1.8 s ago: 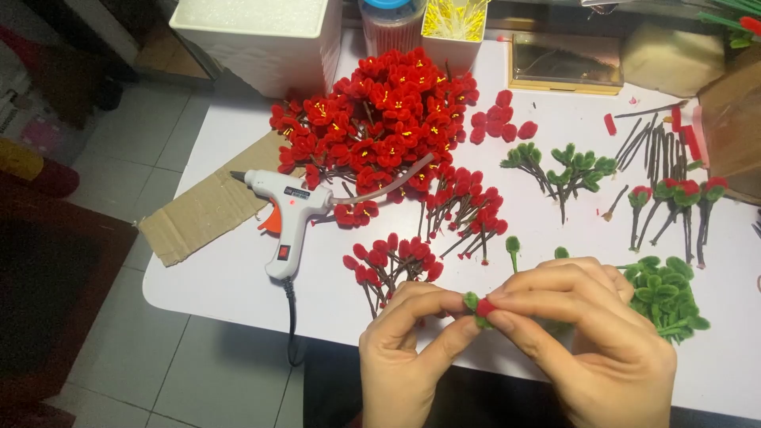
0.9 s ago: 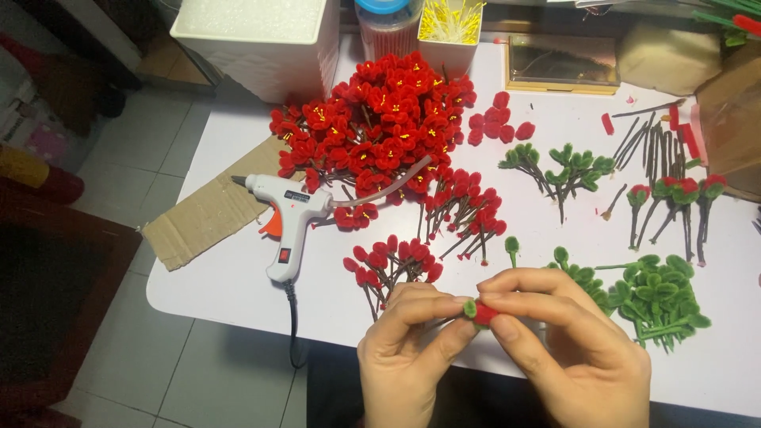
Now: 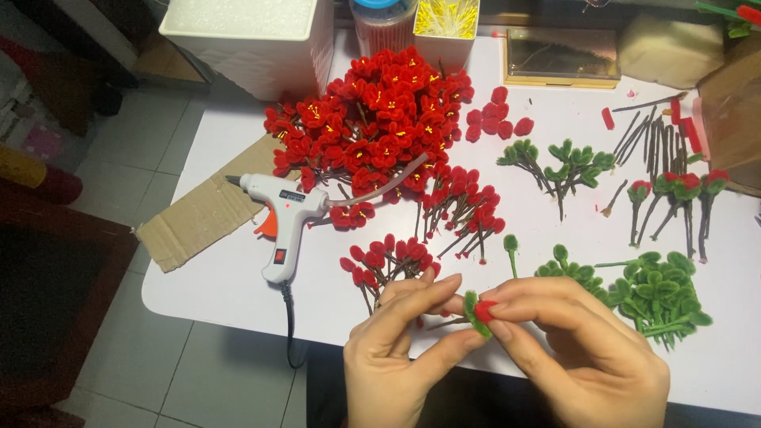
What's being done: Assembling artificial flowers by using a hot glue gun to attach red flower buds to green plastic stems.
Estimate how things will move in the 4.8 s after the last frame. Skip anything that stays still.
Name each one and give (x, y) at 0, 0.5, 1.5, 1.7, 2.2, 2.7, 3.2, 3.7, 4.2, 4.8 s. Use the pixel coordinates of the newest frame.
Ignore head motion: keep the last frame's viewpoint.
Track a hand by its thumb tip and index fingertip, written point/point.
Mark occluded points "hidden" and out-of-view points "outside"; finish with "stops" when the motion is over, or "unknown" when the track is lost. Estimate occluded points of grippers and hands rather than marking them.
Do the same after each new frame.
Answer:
red flower bud with green sepals on a stem: (479, 313) (475, 317) (475, 302) (474, 300) (483, 301) (478, 292) (476, 289) (469, 289) (487, 303) (481, 294)
left hand: (481, 334)/(453, 281) (477, 329)/(471, 308) (465, 310)/(461, 285) (465, 306)/(455, 268) (480, 322)/(474, 290) (460, 303)/(448, 274) (462, 307)/(433, 274) (459, 309)/(428, 266) (475, 318)/(466, 283) (470, 312)/(460, 289)
right hand: (490, 322)/(493, 312) (488, 328)/(485, 316) (504, 315)/(511, 288) (498, 313)/(505, 290) (493, 315)/(499, 293) (507, 307)/(504, 274) (492, 306)/(517, 302) (531, 300)/(579, 217) (490, 324)/(486, 293) (515, 300)/(488, 276)

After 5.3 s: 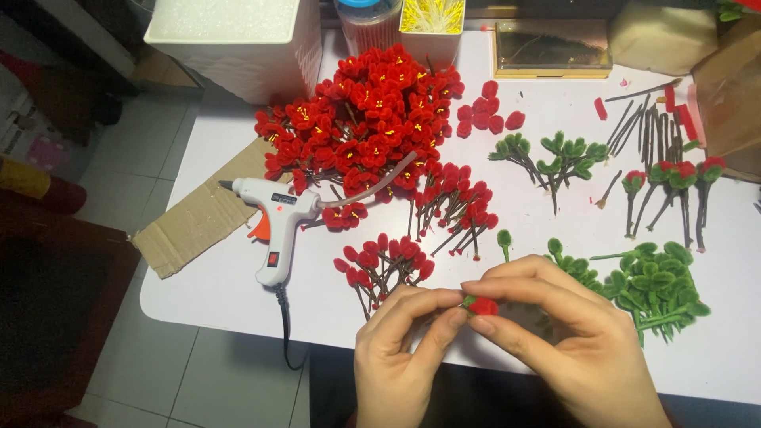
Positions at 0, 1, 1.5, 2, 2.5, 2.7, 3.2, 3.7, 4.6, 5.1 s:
red flower bud with green sepals on a stem: (479, 307) (476, 296) (478, 305) (474, 288) (482, 300) (482, 301) (481, 298) (491, 300) (520, 280) outside
left hand: (459, 314)/(459, 298) (461, 310)/(461, 298) (467, 314)/(468, 301) (464, 299)/(451, 264) (471, 308)/(473, 290) (474, 310)/(475, 293) (471, 302)/(471, 289) (484, 310)/(480, 301) (510, 317)/(524, 321) (512, 331)/(513, 324)
right hand: (478, 323)/(467, 294) (486, 317)/(480, 288) (487, 315)/(490, 305) (505, 300)/(486, 261) (494, 313)/(490, 292) (496, 307)/(494, 296) (509, 303)/(501, 288) (526, 285)/(497, 288) (523, 305)/(524, 305) outside

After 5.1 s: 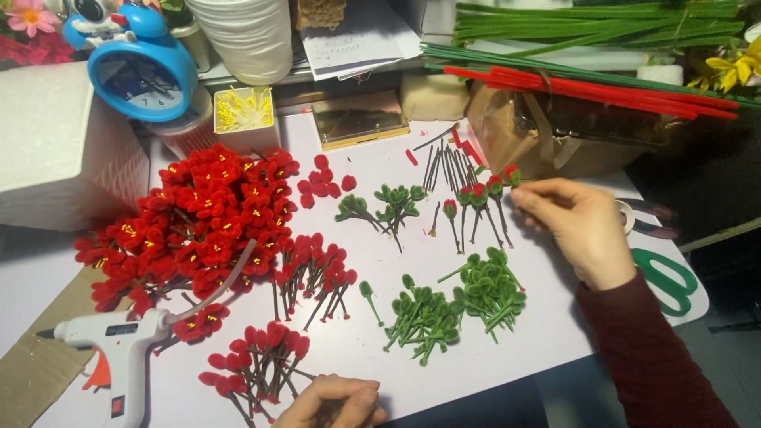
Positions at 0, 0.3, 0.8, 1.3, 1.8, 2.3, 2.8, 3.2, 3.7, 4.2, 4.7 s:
red flower bud with green sepals on a stem: (511, 178) (495, 186) stops
green three-leaf sprig on a brown stem: (351, 208) (351, 208) (351, 208) (351, 208) (355, 212) (354, 208) (369, 177) (353, 330) (357, 357) (373, 373) (368, 374)
left hand: (375, 396)/(377, 387) (376, 385)/(377, 380) (336, 378)/(340, 381) (311, 394)/(302, 347) (311, 399)/(297, 351) (319, 397)/(307, 350) (329, 391)/(331, 352) (307, 395)/(277, 346) (291, 408)/(284, 404) (315, 407)/(308, 406) (306, 406)/(300, 411)
right hand: (516, 199)/(514, 190) (501, 200)/(502, 204) (406, 229)/(416, 235) (344, 211)/(334, 199) (349, 209)/(338, 203) (332, 217)/(331, 215) (361, 192)/(357, 189) (334, 398)/(307, 387) outside/(291, 419) (329, 391)/(331, 385) (355, 374)/(336, 370)

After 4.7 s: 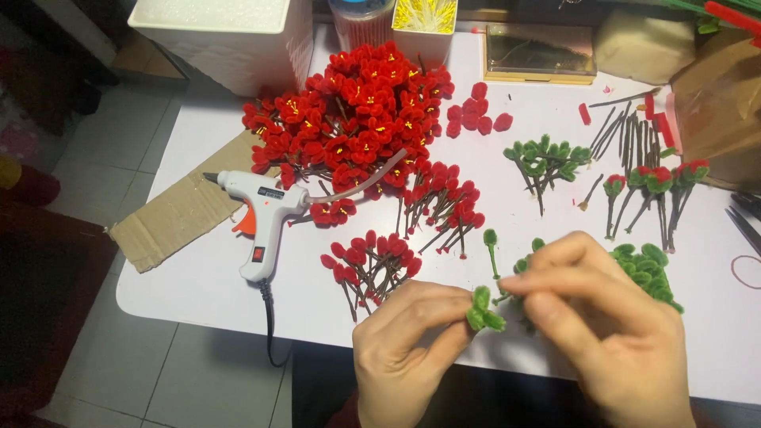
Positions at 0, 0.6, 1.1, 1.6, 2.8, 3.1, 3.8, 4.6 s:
green three-leaf sprig on a brown stem: (483, 311) (283, 279) (251, 263) (171, 291) (167, 244) (163, 246) (172, 248) (91, 287)
white hot glue gun: (265, 207) (265, 207) (264, 206) (306, 187) (337, 226) (339, 227) (329, 219) (274, 197)
left hand: (476, 308)/(475, 309) (281, 290)/(268, 289) (225, 278)/(221, 274) (148, 306)/(126, 307) (141, 263)/(134, 259) (136, 267)/(129, 259) (149, 269)/(144, 264) (59, 311)/(50, 308)
right hand: (534, 298)/(506, 289) (399, 286)/(389, 253) (230, 246)/(221, 256) (205, 262)/(207, 276) (246, 294)/(260, 292) (251, 292)/(268, 286) (222, 293)/(256, 276) (195, 252)/(226, 242)

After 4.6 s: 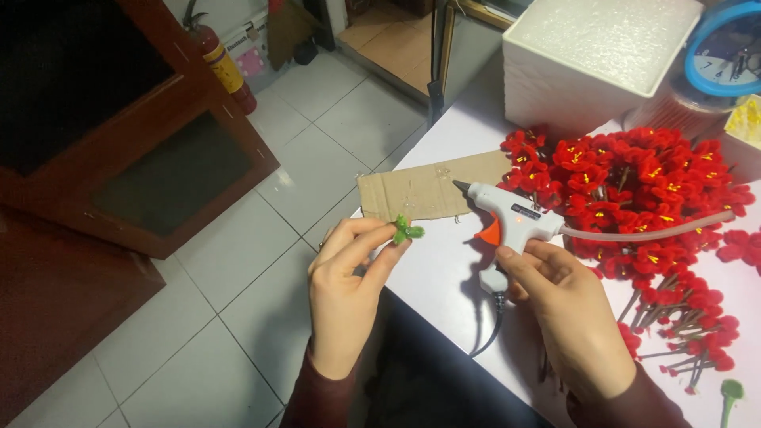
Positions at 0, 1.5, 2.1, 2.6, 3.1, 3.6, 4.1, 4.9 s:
green three-leaf sprig on a brown stem: (404, 231) (433, 169) (432, 172) (436, 174) (444, 178) (440, 180) (443, 180) (417, 182)
white hot glue gun: (515, 222) (502, 234) (522, 233) (523, 237) (525, 236) (531, 233) (526, 232) (529, 209)
left hand: (400, 243)/(398, 237) (420, 180)/(428, 179) (418, 180)/(429, 177) (422, 181)/(434, 175) (429, 183)/(439, 177) (428, 182)/(443, 175) (429, 181)/(442, 172) (404, 189)/(411, 175)
right hand: (501, 250)/(509, 250) (528, 271)/(531, 248) (535, 281)/(530, 254) (537, 286)/(528, 256) (542, 291)/(533, 264) (540, 278)/(528, 250) (539, 278)/(520, 249) (532, 248)/(526, 234)

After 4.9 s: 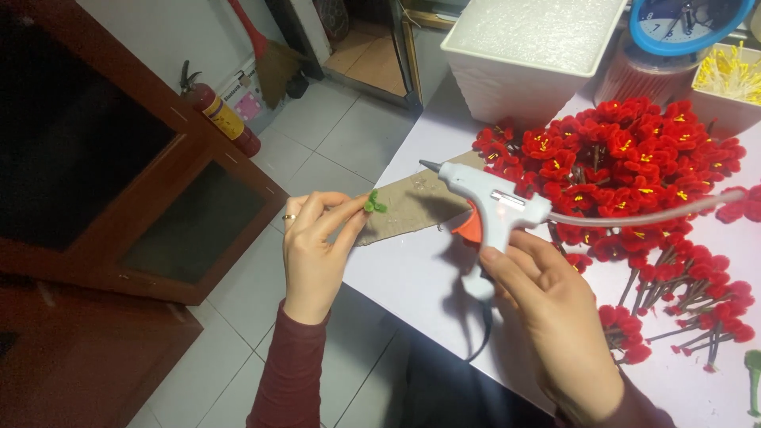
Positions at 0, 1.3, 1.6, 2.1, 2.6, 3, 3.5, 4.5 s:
green three-leaf sprig on a brown stem: (373, 203) (432, 206) (452, 217) (436, 248) (349, 247) (679, 343) outside outside
white hot glue gun: (497, 207) (471, 223) stops
left hand: (363, 211)/(366, 198) (416, 210)/(427, 198) (435, 224)/(448, 210) (426, 258)/(435, 255) (371, 270)/(367, 250) (686, 362)/(697, 349) (760, 391)/(760, 389) outside
right hand: (485, 251)/(487, 234) (464, 244)/(468, 242) (457, 249)/(451, 226) (741, 142)/(738, 182) outside outside outside outside

